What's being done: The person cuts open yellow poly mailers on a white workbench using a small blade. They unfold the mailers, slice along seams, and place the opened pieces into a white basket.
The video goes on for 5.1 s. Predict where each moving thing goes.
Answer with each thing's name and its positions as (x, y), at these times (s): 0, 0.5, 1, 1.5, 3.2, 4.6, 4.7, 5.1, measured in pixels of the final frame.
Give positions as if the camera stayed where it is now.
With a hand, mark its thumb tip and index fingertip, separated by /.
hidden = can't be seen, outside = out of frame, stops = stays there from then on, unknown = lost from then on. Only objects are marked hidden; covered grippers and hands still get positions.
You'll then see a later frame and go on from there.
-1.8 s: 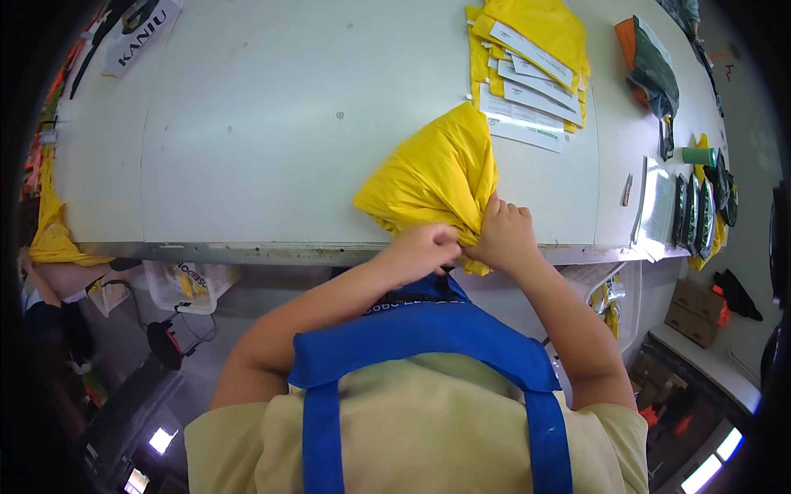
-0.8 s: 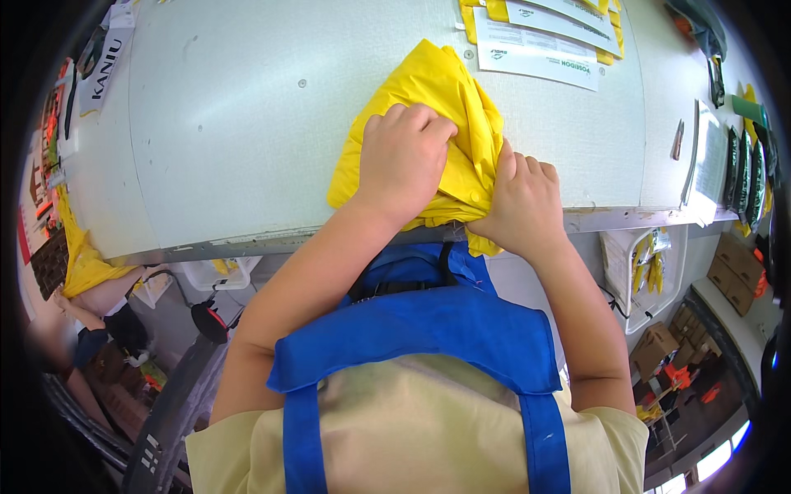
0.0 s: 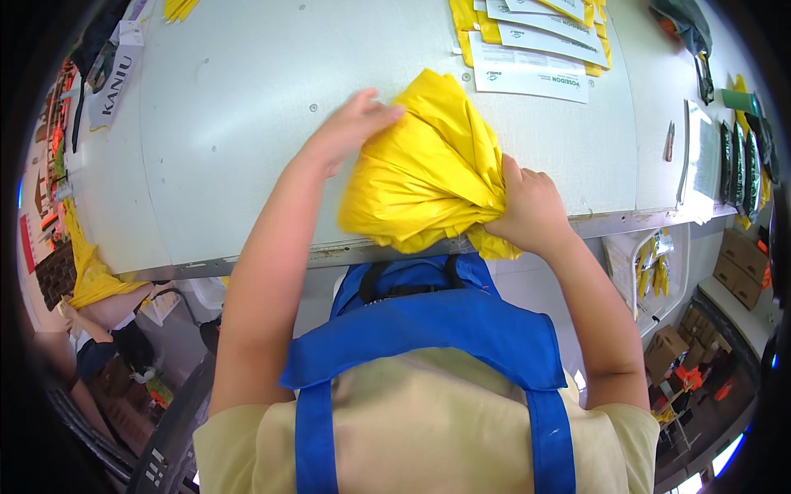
yellow rain garment: (426, 167) (442, 230) (509, 203) (564, 158) (481, 134) (489, 186) (489, 188) (482, 171)
yellow zip pouch with white leaflet: (525, 68) (525, 68) (515, 58) (380, 120) (358, 130) (344, 92) (333, 103) (405, 43)
left hand: (391, 108)/(382, 101) (422, 183)/(438, 161) (475, 54)/(466, 39) (360, 200)/(346, 188) (418, 221)/(404, 182) (415, 208)/(423, 203) (425, 217)/(433, 213) (418, 177)/(378, 116)
right hand: (485, 225)/(502, 168) (502, 296)/(507, 241) (546, 286)/(553, 247) (574, 220)/(567, 189) (494, 183)/(482, 155) (499, 203)/(514, 167) (499, 204)/(510, 172) (506, 193)/(504, 174)

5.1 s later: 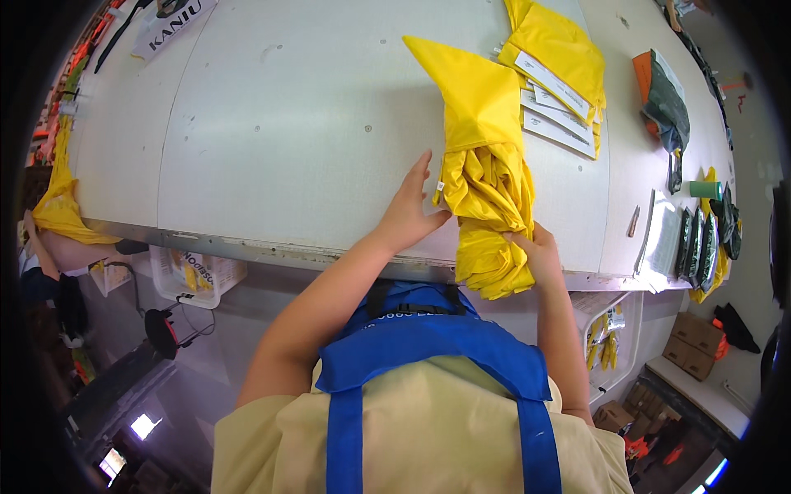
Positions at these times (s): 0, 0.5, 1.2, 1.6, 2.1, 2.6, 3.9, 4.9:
yellow rain garment: (491, 216) (505, 232) (508, 234) (511, 228) (511, 211) (489, 221) (477, 230) hidden
yellow zip pouch with white leaflet: (476, 105) (512, 125) (529, 120) (544, 135) (536, 142) (504, 152) (496, 161) (486, 154)
left hand: (443, 208)/(430, 151) (463, 218)/(480, 176) (447, 198)/(459, 172) (447, 211)/(459, 173) (461, 248)/(467, 243) (472, 202)/(478, 195) (453, 216)/(447, 173) (458, 209)/(449, 177)
right hand: (508, 235)/(506, 222) (519, 215)/(513, 206) (530, 191)/(514, 180) (555, 189)/(533, 172) (534, 188)/(527, 179) (525, 204)/(525, 198) (505, 212)/(502, 199) unknown

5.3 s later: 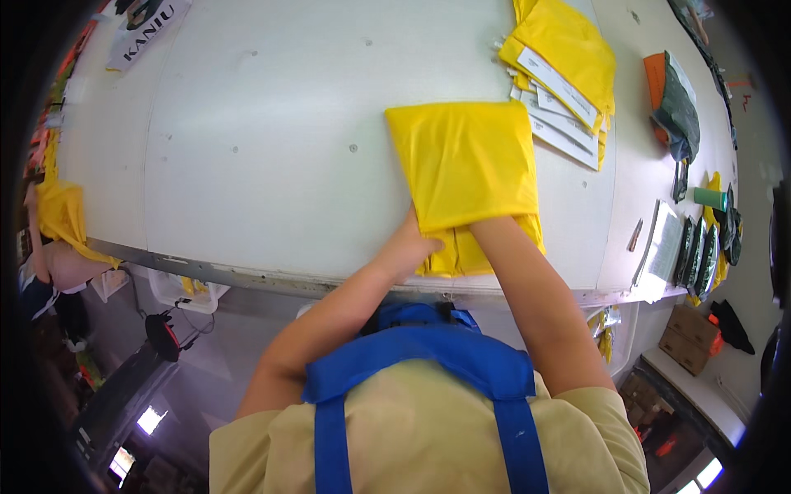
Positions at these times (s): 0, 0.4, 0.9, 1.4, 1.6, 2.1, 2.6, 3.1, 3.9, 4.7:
yellow rain garment: hidden hidden hidden hidden hidden hidden hidden hidden (379, 234) (414, 247)
yellow zip pouch with white leaflet: (467, 169) (450, 177) (446, 181) (429, 176) (439, 180) (438, 184) (431, 165) (422, 161) (432, 208) (472, 260)
left hand: (444, 244)/(436, 196) (432, 258)/(424, 207) (413, 256)/(390, 206) (487, 219)/(490, 215) (496, 244)/(498, 241) (414, 257)/(396, 214) (408, 248)/(395, 202) (406, 244)/(387, 196) (382, 185)/(412, 156) (430, 219)/(407, 197)

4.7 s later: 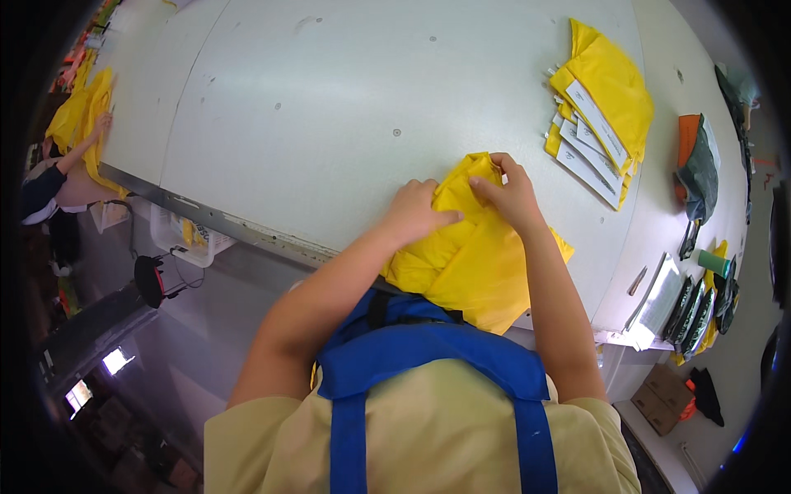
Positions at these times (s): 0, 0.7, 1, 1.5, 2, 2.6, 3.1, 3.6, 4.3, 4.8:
yellow rain garment: (435, 241) (458, 249) (457, 247) (469, 255) (487, 265) (496, 256) (505, 264) (512, 288) (512, 289) (520, 282)
yellow zip pouch with white leaflet: (488, 266) (502, 283) (502, 282) (517, 293) (533, 293) (540, 293) (546, 299) (549, 319) (549, 318) (556, 314)
left hand: (457, 217)/(438, 192) (468, 209)/(481, 211) (472, 202)/(487, 214) (467, 210)/(479, 218) (484, 243)/(491, 241) (488, 228)/(484, 225) (501, 231)/(498, 243) (515, 235)/(521, 256) (493, 269)/(501, 268) (507, 240)/(497, 239)
right hand: (473, 180)/(485, 164) (503, 220)/(509, 183) (501, 228)/(505, 188) (513, 232)/(514, 181) (531, 243)/(524, 206) (546, 240)/(535, 209) (563, 230)/(547, 205) (579, 248)/(567, 218) (571, 260)/(564, 227) (580, 260)/(566, 225)

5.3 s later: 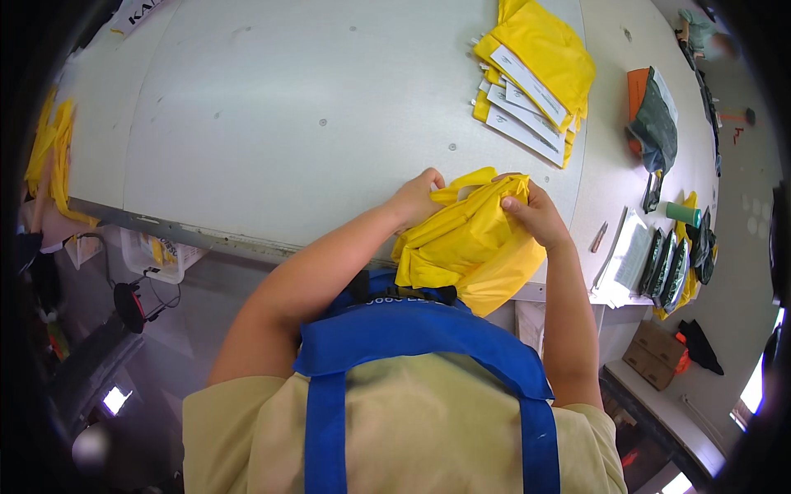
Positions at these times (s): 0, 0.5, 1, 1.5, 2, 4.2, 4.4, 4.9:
yellow rain garment: (457, 240) (440, 223) (439, 218) (432, 223) (451, 180) (434, 192) stops
yellow zip pouch with white leaflet: (501, 269) (486, 254) (483, 232) (482, 222) (497, 197) (475, 199) stops
left hand: (449, 204)/(441, 193) (448, 159)/(449, 153) (444, 160)/(440, 157) (395, 206)/(390, 203) (413, 197)/(412, 198) (424, 169)/(421, 154) (431, 176)/(430, 160) (425, 167)/(419, 159)
right hand: (501, 199)/(498, 185) (473, 194)/(472, 172) (469, 168)/(484, 160) (461, 188)/(469, 163) (440, 220)/(448, 199) (420, 216)/(424, 169) (414, 217)/(420, 168) (441, 218)/(454, 180)

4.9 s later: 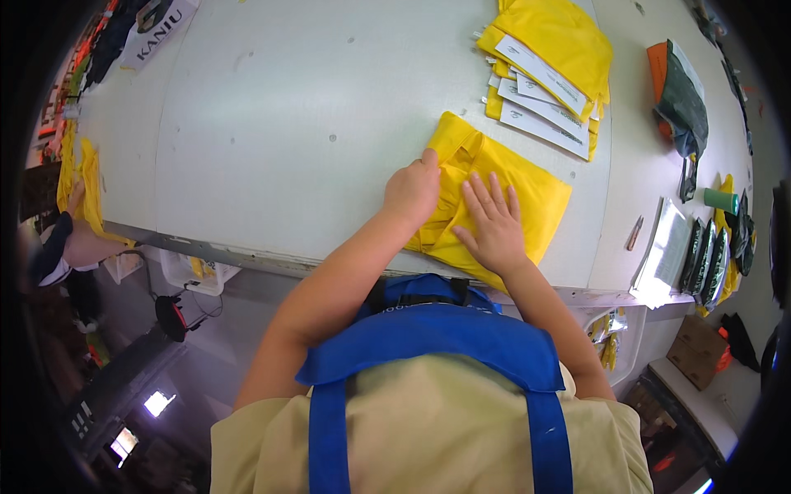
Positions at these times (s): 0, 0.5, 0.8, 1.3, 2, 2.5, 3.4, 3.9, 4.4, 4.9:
yellow zip pouch with white leaflet: (492, 201) (501, 206) (498, 206) (497, 213) (491, 204) (530, 242) hidden hidden hidden hidden
second yellow rain garment: hidden hidden hidden hidden hidden hidden (311, 354) (320, 329) (316, 333) (252, 419)
left hand: (437, 175)/(431, 167) (472, 198)/(468, 191) (463, 186)/(460, 178) (461, 181)/(460, 172) (449, 218)/(435, 183) (477, 241)/(482, 221) (361, 329)/(357, 317) (352, 333)/(329, 329) (349, 333)/(351, 327) (304, 423)/(290, 403)
right hand: (458, 226)/(469, 186) (455, 220)/(461, 189) (460, 236)/(464, 228) (430, 263)/(429, 258) (459, 158)/(466, 157) (476, 282)/(536, 247) (500, 324)/(497, 316) (450, 317)/(455, 309) (398, 306)/(406, 305) (300, 393)/(300, 384)

